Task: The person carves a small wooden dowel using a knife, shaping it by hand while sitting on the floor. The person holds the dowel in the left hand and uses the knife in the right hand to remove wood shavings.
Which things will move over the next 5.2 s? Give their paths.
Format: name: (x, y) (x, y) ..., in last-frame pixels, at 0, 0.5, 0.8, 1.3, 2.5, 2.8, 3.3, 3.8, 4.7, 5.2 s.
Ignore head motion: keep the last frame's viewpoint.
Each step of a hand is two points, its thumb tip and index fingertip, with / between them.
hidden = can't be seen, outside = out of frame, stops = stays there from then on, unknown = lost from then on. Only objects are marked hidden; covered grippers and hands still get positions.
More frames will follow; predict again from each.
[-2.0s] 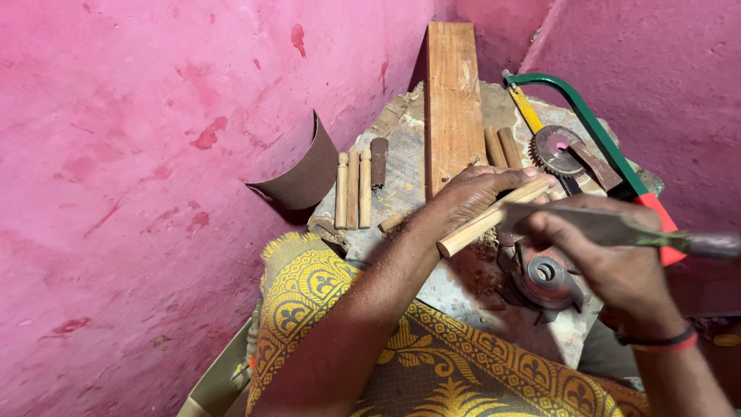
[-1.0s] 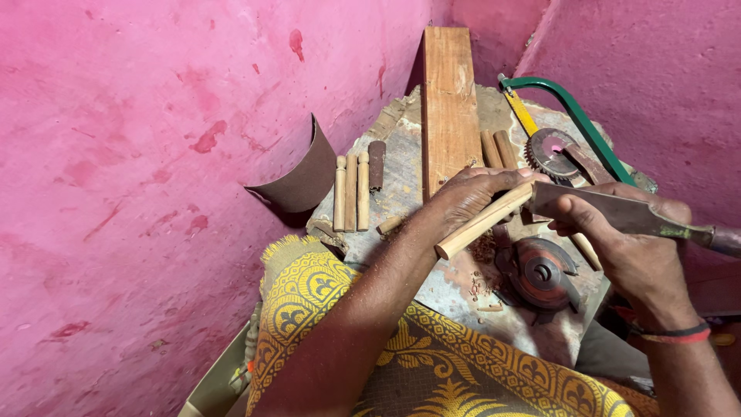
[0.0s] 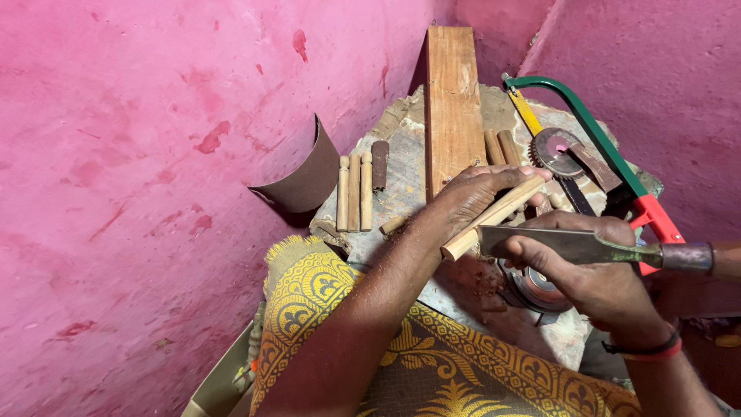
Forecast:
flat steel chisel with wooden handle: (623, 251) (656, 232) (626, 245) (644, 240) (659, 224) (631, 245) (658, 225) (646, 236) (654, 226) (635, 237)
left hand: (529, 173)/(546, 177) (527, 176)/(544, 181) (530, 173)/(550, 179) (531, 174)/(547, 187) (535, 176)/(539, 192) (535, 172)/(553, 185) (528, 174)/(542, 188) (529, 173)/(547, 185) (529, 172)/(541, 187) (526, 174)/(543, 181)
right hand: (519, 245)/(512, 240) (558, 215)/(557, 209) (529, 241)/(523, 234) (549, 226)/(543, 221) (571, 204)/(569, 202) (532, 237)/(530, 226) (565, 206)/(564, 204) (545, 221)/(541, 220) (561, 209)/(561, 209) (537, 225)/(535, 221)

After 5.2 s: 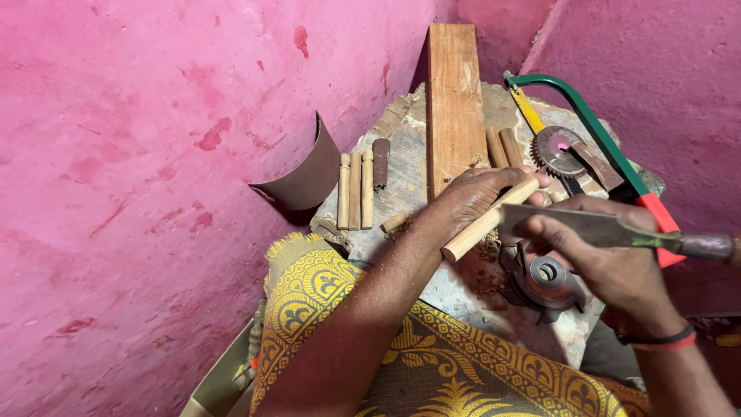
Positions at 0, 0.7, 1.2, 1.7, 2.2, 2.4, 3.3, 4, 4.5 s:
light wooden dowel: (491, 219) (492, 220) (491, 217) (490, 220) (489, 220) (489, 222) (494, 222) (488, 225) (484, 237)
flat steel chisel with wooden handle: (637, 236) (643, 233) (632, 241) (650, 232) (662, 223) (648, 236) (630, 243) (681, 217) (670, 219)
left hand: (527, 172)/(545, 180) (534, 168)/(549, 184) (527, 171)/(546, 181) (527, 174)/(545, 183) (528, 172)/(545, 182) (528, 173)/(546, 185) (536, 171)/(554, 184) (523, 162)/(548, 178) (546, 175)/(543, 184)
right hand: (539, 224)/(536, 220) (543, 225)/(541, 219) (534, 231)/(529, 225) (554, 213)/(553, 211) (565, 204)/(566, 205) (548, 223)/(546, 220) (529, 238)/(525, 237) (594, 193)/(591, 190) (585, 197)/(582, 195)

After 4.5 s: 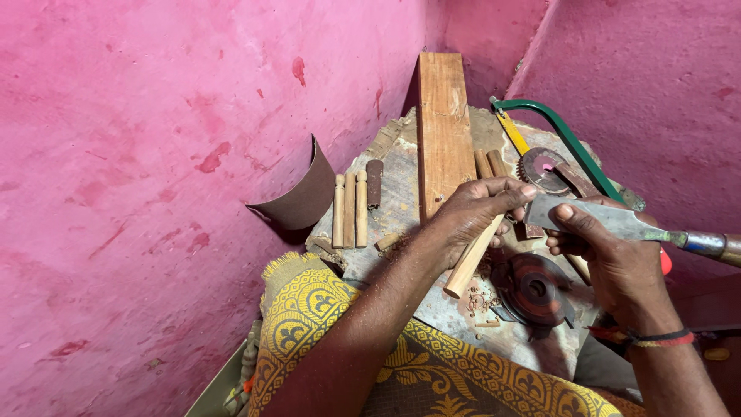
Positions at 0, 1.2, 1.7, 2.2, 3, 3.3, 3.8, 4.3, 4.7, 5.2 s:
light wooden dowel: (476, 250) (475, 254) (472, 243) (473, 230) (486, 231) stops
flat steel chisel with wooden handle: (648, 231) (656, 226) (663, 227) (659, 230) (623, 248) (618, 248) (628, 246) (645, 235) (612, 258) (631, 248)
left hand: (532, 191)/(530, 199) (536, 207)/(538, 210) (497, 182)/(522, 200) (503, 181)/(526, 196) (511, 187)/(523, 203) (515, 185)/(526, 202) (507, 188)/(517, 203) (515, 189)/(518, 210) (511, 187)/(528, 189) (519, 184)/(533, 187)
right hand: (569, 211)/(567, 209) (584, 205)/(578, 202) (595, 202)/(591, 200) (589, 206)/(583, 202) (529, 245)/(527, 242) (524, 244)/(523, 243) (536, 234)/(534, 227) (553, 217)/(552, 216) (512, 258)/(511, 258) (536, 233)/(536, 229)

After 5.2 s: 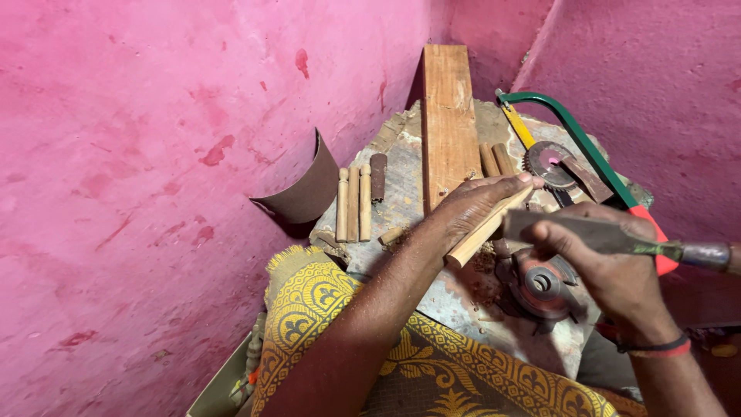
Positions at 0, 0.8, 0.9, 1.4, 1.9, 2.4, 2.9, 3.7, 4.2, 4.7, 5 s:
flat steel chisel with wooden handle: (639, 243) (633, 250) (621, 253) (649, 238) (646, 228) (620, 249) (639, 245) (636, 248) (651, 232) (625, 246) (654, 226)
left hand: (525, 178)/(540, 182) (517, 186)/(531, 190) (522, 184)/(538, 185) (521, 186)/(538, 185) (523, 189)/(540, 191) (523, 181)/(533, 195) (518, 190)/(533, 188) (522, 188)/(540, 190) (531, 192)/(544, 197) (525, 188)/(540, 195) (524, 190)/(531, 208)
right hand: (542, 228)/(541, 224) (533, 245)/(532, 240) (521, 253)/(518, 251) (553, 224)/(554, 219) (555, 215)/(553, 210) (523, 248)/(519, 244) (546, 236)/(541, 231) (538, 241)/(536, 237) (559, 220)/(555, 217) (528, 245)/(524, 240) (563, 212)/(563, 209)

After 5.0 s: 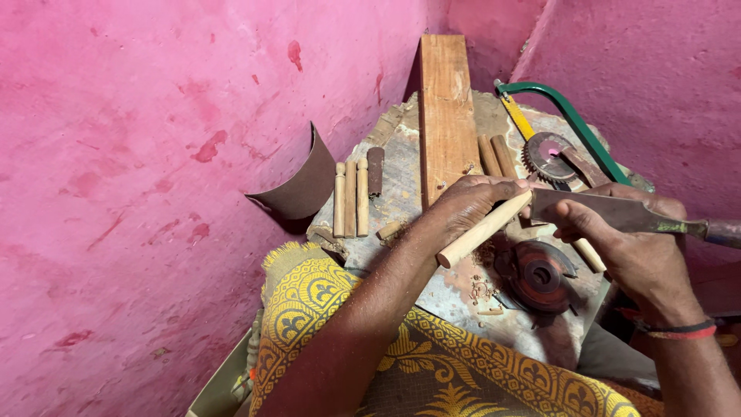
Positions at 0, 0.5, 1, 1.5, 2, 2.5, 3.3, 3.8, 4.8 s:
light wooden dowel: (485, 228) (491, 229) (486, 227) (486, 231) (485, 230) (485, 226) (485, 226) (488, 237) (485, 259)
flat steel chisel with wooden handle: (658, 221) (638, 236) (625, 249) (663, 225) (633, 232) (618, 250) (617, 249) (673, 224) (644, 234)
right hand: (564, 207)/(565, 205) (539, 231)/(535, 228) (527, 248)/(523, 244) (570, 209)/(570, 211) (537, 227)/(536, 225) (519, 249)/(515, 248) (518, 249)/(517, 248) (590, 203)/(587, 182) (549, 232)/(553, 196)

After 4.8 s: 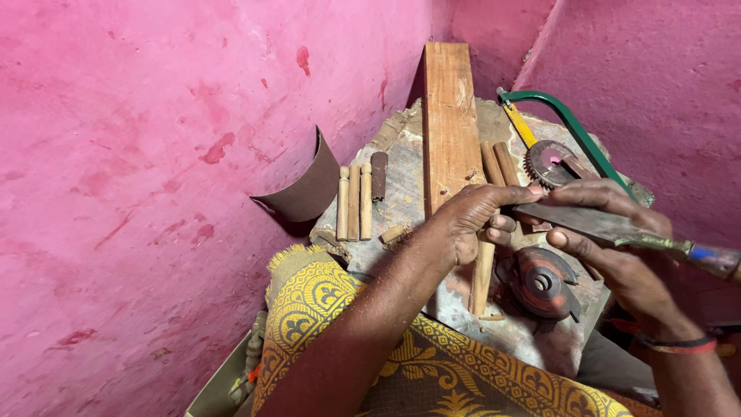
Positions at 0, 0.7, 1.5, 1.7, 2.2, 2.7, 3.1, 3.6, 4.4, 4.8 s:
light wooden dowel: (485, 261) (493, 247) (485, 217) (484, 223) (479, 218) (488, 219) (486, 224) (467, 205) (463, 205) (485, 221)
flat steel chisel with wooden handle: (644, 236) (705, 203) (732, 215) (716, 228) (645, 241) (635, 244) (619, 248) (595, 284) (590, 286) (634, 252)
left hand: (536, 192)/(534, 200) (510, 176)/(515, 190) (507, 161)/(532, 179) (511, 166)/(531, 185) (505, 165)/(511, 192) (509, 166)/(515, 190) (505, 167)/(510, 189) (477, 151)/(489, 169) (483, 149)/(493, 166) (508, 162)/(514, 200)
right hand: (549, 234)/(553, 199) (622, 190)/(625, 180) (686, 196)/(707, 174) (651, 195)/(656, 172) (561, 212)/(559, 189) (547, 209)/(548, 190) (536, 210)/(535, 186) (498, 253)/(489, 229) (493, 259)/(483, 234) (546, 205)/(548, 184)

